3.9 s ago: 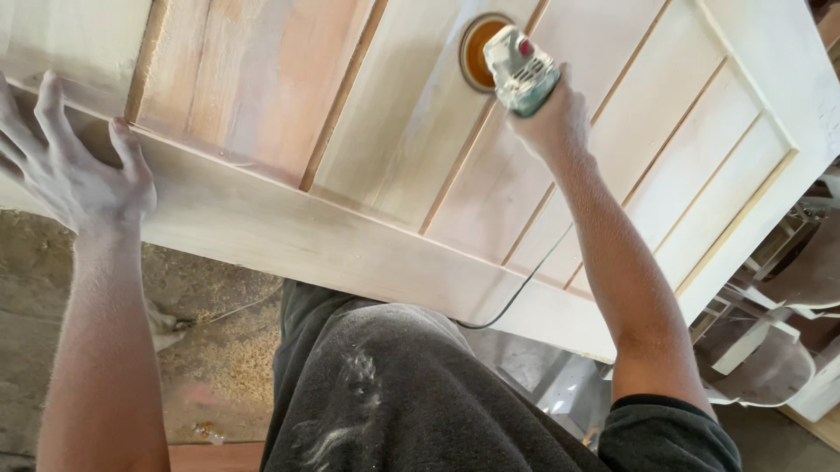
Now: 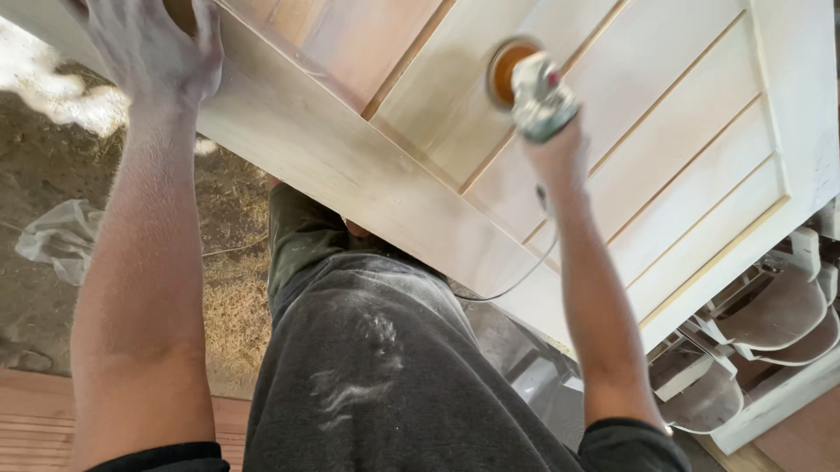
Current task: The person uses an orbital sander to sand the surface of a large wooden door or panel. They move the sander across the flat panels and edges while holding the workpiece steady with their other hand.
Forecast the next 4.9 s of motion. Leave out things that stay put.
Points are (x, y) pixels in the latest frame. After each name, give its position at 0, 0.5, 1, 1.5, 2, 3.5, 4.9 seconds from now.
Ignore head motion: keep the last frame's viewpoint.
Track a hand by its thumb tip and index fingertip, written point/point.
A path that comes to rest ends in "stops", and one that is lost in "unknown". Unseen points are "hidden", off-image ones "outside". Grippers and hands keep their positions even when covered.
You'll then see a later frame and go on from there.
corded sander with orange disc: (537, 97) (566, 37) (458, 177) (414, 139) (430, 156) (447, 148) (466, 64)
right hand: (518, 131)/(560, 102) (532, 84)/(576, 50) (448, 213)/(487, 173) (404, 175)/(440, 129) (416, 186)/(454, 148) (442, 178)/(473, 150) (477, 93)/(499, 72)

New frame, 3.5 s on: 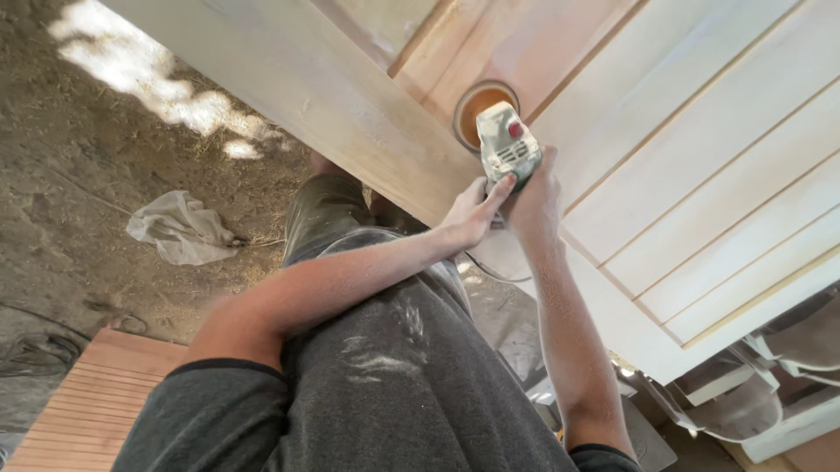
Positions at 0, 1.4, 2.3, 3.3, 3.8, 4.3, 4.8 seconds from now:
corded sander with orange disc: (507, 147) (535, 65) (541, 67) (711, 50) outside outside (801, 38)
left hand: (509, 178)/(500, 193) (535, 103)/(529, 127) (539, 107)/(533, 126) (720, 84)/(678, 103) (808, 26)/(739, 54) (823, 15)/(745, 55) (807, 68)/(724, 102)
right hand: (499, 176)/(533, 150) (543, 93)/(567, 74) (547, 94)/(570, 73) (694, 84)/(735, 74) (769, 28)/(816, 25) (776, 22)/(812, 21) (783, 69)/(812, 66)

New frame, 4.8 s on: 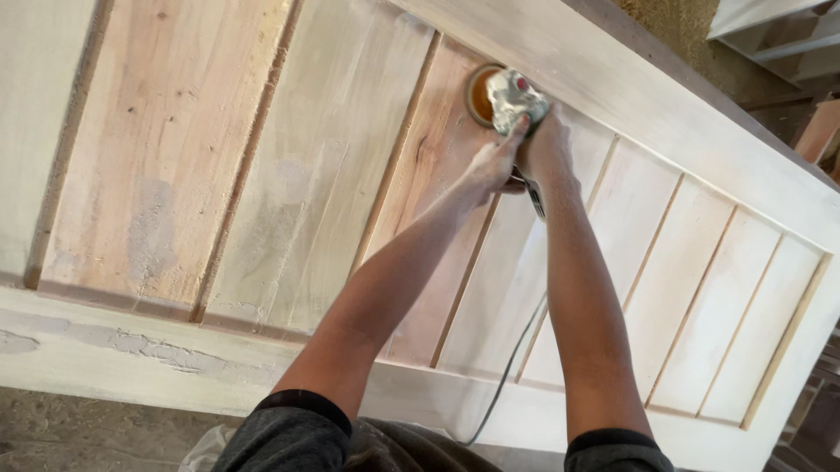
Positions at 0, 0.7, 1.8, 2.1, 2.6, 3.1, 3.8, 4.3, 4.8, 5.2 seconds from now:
corded sander with orange disc: (513, 104) (453, 87) (470, 90) (490, 100) (548, 144) (537, 135) (474, 314) (486, 229) (494, 181) (446, 288)
left hand: (520, 119)/(517, 155) (464, 100)/(477, 129) (479, 108)/(483, 135) (499, 115)/(501, 140) (557, 162)/(547, 185) (545, 154)/(536, 180) (271, 165)/(228, 114) (275, 167)/(240, 119) (267, 170)/(245, 134) (265, 168)/(244, 134)
right hand: (518, 123)/(539, 110) (470, 100)/(485, 92) (485, 116)/(505, 100) (500, 115)/(518, 104) (538, 166)/(565, 157) (525, 163)/(557, 147) (469, 320)/(497, 299) (477, 257)/(509, 231) (482, 215)/(511, 189) (453, 309)/(477, 270)

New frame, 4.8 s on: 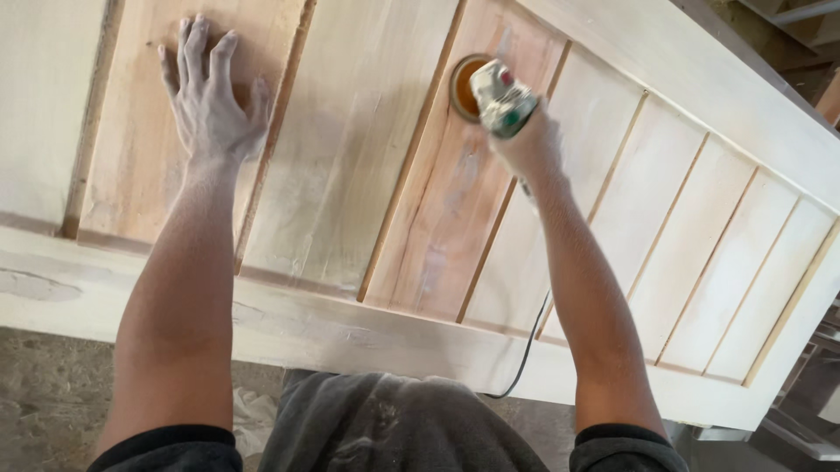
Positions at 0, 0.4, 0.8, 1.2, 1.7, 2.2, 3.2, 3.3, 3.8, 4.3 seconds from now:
corded sander with orange disc: (501, 100) (451, 218) (529, 74) (462, 242) (463, 168) (507, 90) (495, 131) (503, 111) (506, 144) (490, 209)
left hand: (258, 86)/(231, 44) (255, 85)/(230, 45) (260, 85)/(234, 40) (255, 80)/(220, 35) (262, 87)/(230, 35) (268, 85)/(238, 34) (271, 82)/(241, 36) (273, 83)/(243, 36) (271, 78)/(242, 30) (262, 68)/(234, 28)
right hand: (488, 139)/(520, 109) (457, 239)/(482, 199) (509, 109)/(543, 83) (457, 263)/(487, 230) (459, 199)/(489, 174) (494, 125)/(526, 98) (487, 164)/(516, 135) (494, 147)/(524, 118) (490, 165)/(519, 140) (482, 233)/(512, 211)

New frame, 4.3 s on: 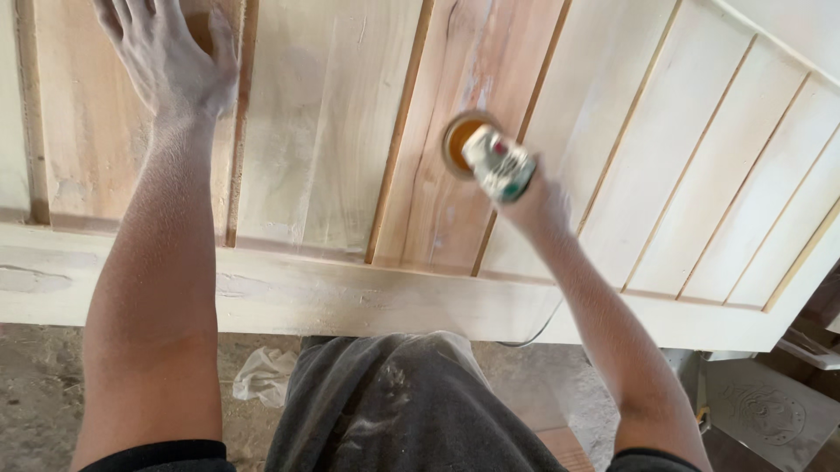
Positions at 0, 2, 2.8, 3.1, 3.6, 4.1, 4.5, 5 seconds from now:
corded sander with orange disc: (496, 163) (484, 180) (548, 46) (587, 1) (480, 147) (565, 11) (550, 60) (577, 15)
left hand: (207, 7)/outside (214, 6)/outside (212, 27)/outside stops
right hand: (488, 190)/(521, 163) (485, 200)/(520, 166) (537, 88)/(575, 55) (562, 41)/(607, 16) (486, 174)/(516, 139) (543, 52)/(592, 12) (527, 92)/(571, 63) (558, 64)/(601, 30)

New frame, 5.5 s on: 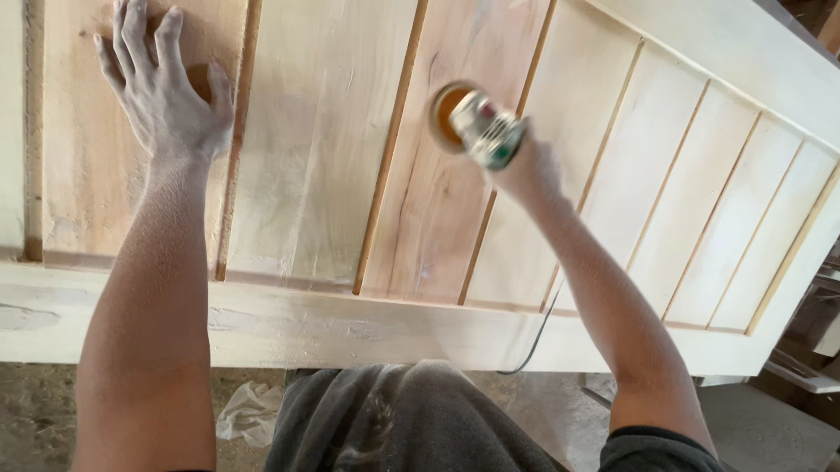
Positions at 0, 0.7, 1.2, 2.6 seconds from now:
corded sander with orange disc: (484, 130) (508, 14) (559, 97) (483, 242)
right hand: (485, 158)/(512, 127) (495, 49)/(530, 15) (537, 131)/(571, 103) (497, 257)/(512, 232)

